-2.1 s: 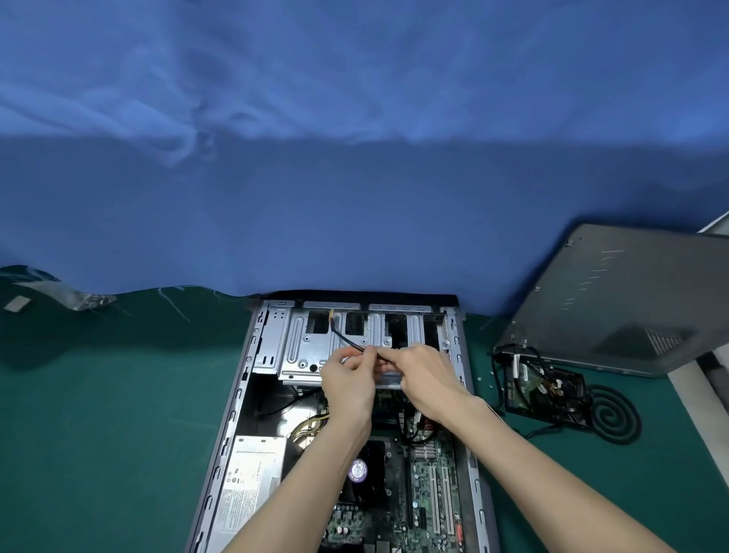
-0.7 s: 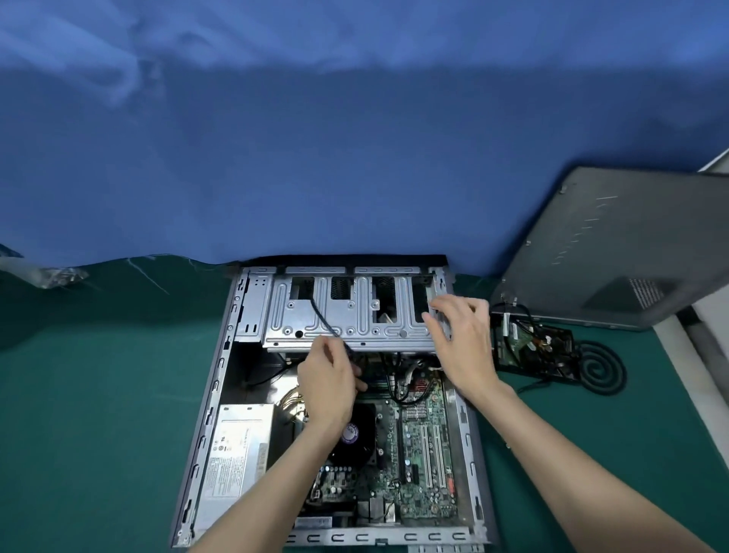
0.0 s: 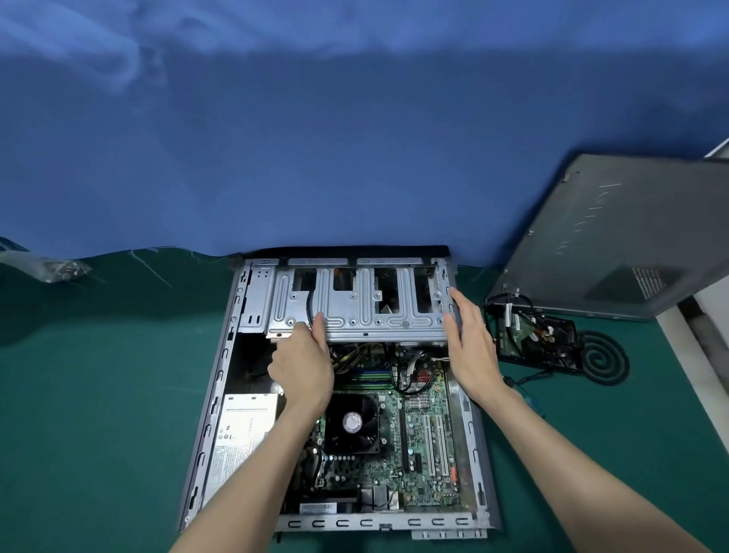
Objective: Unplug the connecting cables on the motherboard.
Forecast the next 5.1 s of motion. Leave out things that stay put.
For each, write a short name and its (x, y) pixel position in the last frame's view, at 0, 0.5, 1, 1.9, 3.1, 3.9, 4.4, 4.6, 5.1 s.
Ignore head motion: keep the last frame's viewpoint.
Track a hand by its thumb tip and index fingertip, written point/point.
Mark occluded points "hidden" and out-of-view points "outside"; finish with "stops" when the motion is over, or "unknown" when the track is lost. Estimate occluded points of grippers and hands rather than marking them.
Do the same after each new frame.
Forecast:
black cable with yellow plug: hidden hidden hidden hidden hidden (387, 307) (398, 293) (395, 293) (400, 323)
left hand: (318, 311)/(309, 343) (437, 386)/(432, 379) (425, 376)/(427, 375) (431, 379)/(438, 388) (441, 376)/(439, 386) (400, 307)/(400, 298) (391, 299)/(390, 305) (384, 322)/(397, 321) (398, 306)/(399, 303)

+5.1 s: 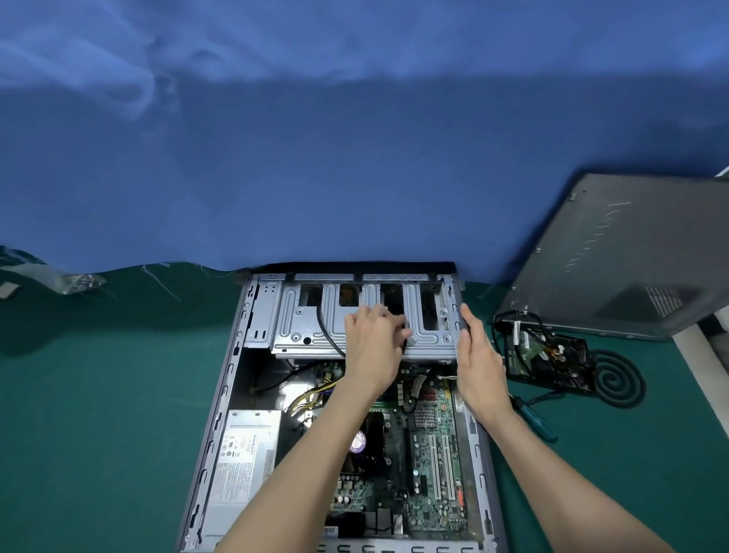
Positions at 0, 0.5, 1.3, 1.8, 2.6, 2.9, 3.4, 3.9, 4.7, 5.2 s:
black drive power cable with white tag: (416, 392) hidden hidden (420, 392) (400, 396) (394, 399) (407, 384) (396, 380) (334, 397) (338, 383)
left hand: (403, 323)/(404, 320) (433, 390)/(425, 393) (442, 384)/(441, 397) (434, 388)/(427, 400) (346, 366)/(343, 390) (316, 381)/(312, 380) (311, 379)/(316, 371) (316, 372)/(301, 392) (307, 427)/(327, 372) (327, 391)/(319, 386)
right hand: (463, 329)/(461, 301) (463, 330)/(460, 301) (462, 329)/(459, 301) (463, 330)/(461, 301) (401, 402)/(405, 409) (405, 400)/(406, 417) (408, 389)/(405, 411) (398, 391)/(415, 363) (340, 412)/(336, 398) (321, 424)/(316, 438)

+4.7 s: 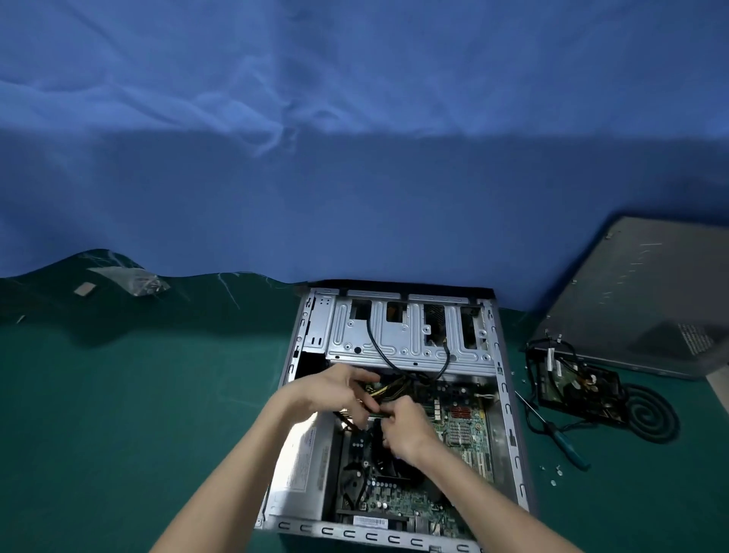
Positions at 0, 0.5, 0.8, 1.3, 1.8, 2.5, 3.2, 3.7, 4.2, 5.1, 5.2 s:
black drive power cable with white tag: (380, 404) (381, 394) (353, 365) (243, 325) (249, 385) (270, 355) stops
left hand: (362, 425)/(377, 379) (374, 398)/(366, 393) (352, 374)/(350, 375) (236, 300)/(236, 302) (319, 345)/(315, 340) (444, 494)/(443, 475) (433, 466)/(420, 466) (363, 445)/(369, 436) (352, 458)/(371, 433) (360, 459)/(362, 463) (357, 458)/(358, 458)
right hand: (387, 418)/(381, 406) (370, 426)/(364, 440) (390, 400)/(384, 414) (401, 376)/(391, 384) (455, 378)/(452, 381) (498, 412)/(479, 378) (499, 414)/(478, 382) (422, 435)/(423, 405) (395, 478)/(390, 408) stops

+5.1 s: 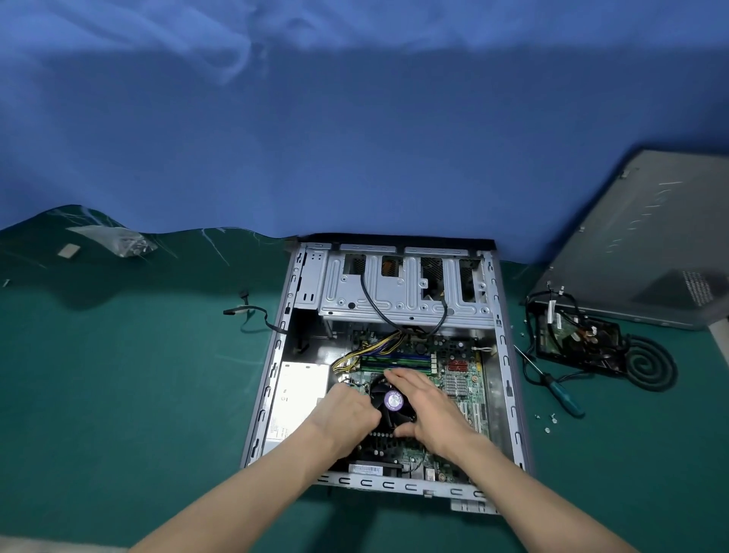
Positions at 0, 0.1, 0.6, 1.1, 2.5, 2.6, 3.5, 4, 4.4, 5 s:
yellow-black power cable with large white plug: (363, 350) (363, 350) (363, 350) (371, 348) (399, 355) (400, 356) (354, 355) (350, 362) (351, 362) (347, 355)
left hand: (355, 411)/(357, 415) (352, 411)/(354, 411) (350, 381)/(367, 382) (342, 357)/(348, 354) (396, 364)/(395, 355) (405, 362)/(395, 355) (409, 292)/(422, 329) (408, 333)/(419, 310) (412, 344)/(435, 318) (408, 322)/(431, 309)
right hand: (391, 427)/(386, 361) (391, 427)/(386, 362) (390, 429)/(385, 362) (445, 355)/(441, 335) (450, 316)/(442, 295) (450, 316)/(442, 296) (445, 322)/(438, 301) (440, 294)/(437, 299) (418, 313)/(435, 293) (418, 315)/(437, 297)

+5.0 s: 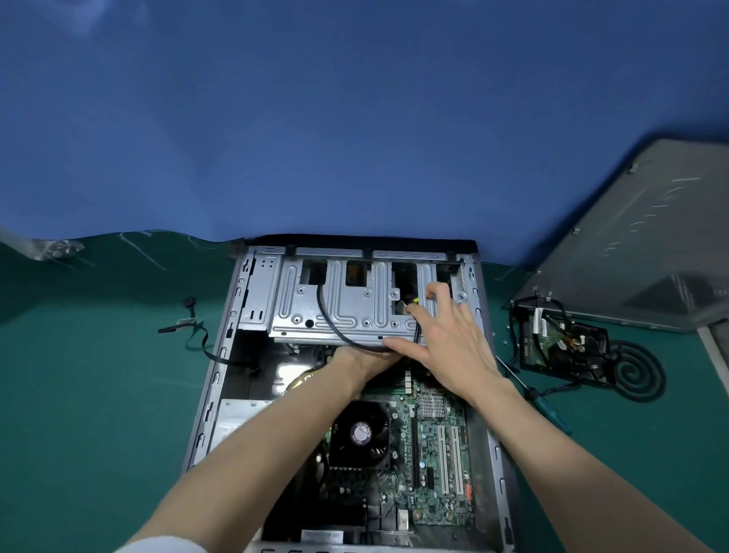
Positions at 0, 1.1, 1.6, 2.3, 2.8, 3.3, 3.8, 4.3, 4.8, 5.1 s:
yellow-black power cable with large white plug: (308, 375) (292, 288) (273, 313) (273, 313) (273, 313) (273, 313) (272, 286) (277, 311) stops
yellow-black power cable with small white plug: hidden (346, 375) (301, 394) (310, 381) (315, 374) (321, 367) (280, 350) (331, 357) (291, 319) (280, 339)
left hand: (378, 336)/(403, 320) (293, 299)/(277, 296) (371, 372)/(366, 358) (368, 358)/(395, 327) (352, 357)/(388, 337) (310, 414)/(329, 386) (286, 306)/(274, 307) (310, 370)/(307, 371) (271, 371)/(292, 337) (274, 344)/(276, 333)

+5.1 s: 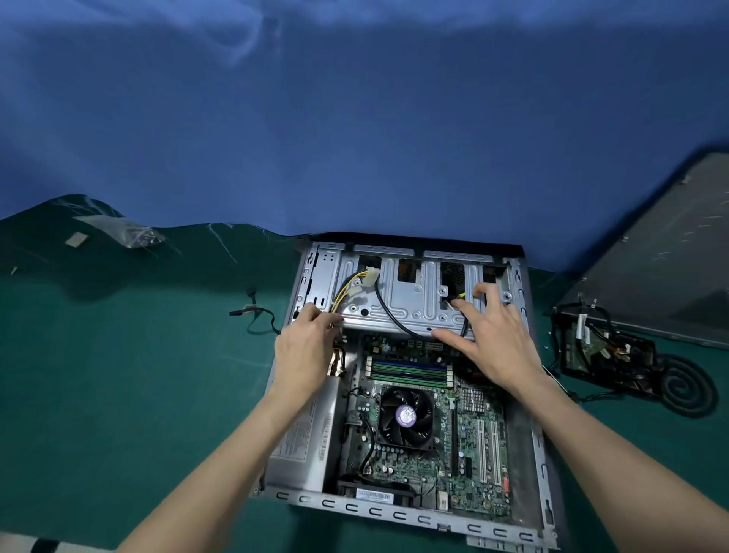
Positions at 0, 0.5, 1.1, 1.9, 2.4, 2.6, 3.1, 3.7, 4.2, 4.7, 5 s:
yellow-black power cable with small white plug: (337, 325) (339, 319) (341, 323) (341, 323) (382, 338) (383, 337) (358, 367) (372, 363) (383, 349) stops
teal-handled screwdriver: (569, 395) (569, 395) (569, 395) (569, 395) (569, 395) (569, 395) (569, 395) (574, 393) (589, 356) (511, 391) (487, 388)
left hand: (336, 327)/(337, 317) (350, 348)/(341, 344) (349, 374)/(360, 355) (372, 381)/(366, 383) (373, 370)/(382, 367) (394, 359)/(394, 347) (465, 337)/(455, 327) (461, 342)/(455, 330) (436, 399)/(447, 388) (442, 402)/(435, 375) (442, 408)/(432, 379)
right hand: (437, 329)/(457, 302) (435, 329)/(456, 301) (378, 441)/(387, 366) (381, 437)/(392, 369) (433, 369)/(431, 359) (477, 342)/(469, 342) (572, 385)/(578, 377) (595, 413)/(577, 384) (582, 363)/(572, 344) (509, 392)/(500, 375) (491, 389)/(484, 381)

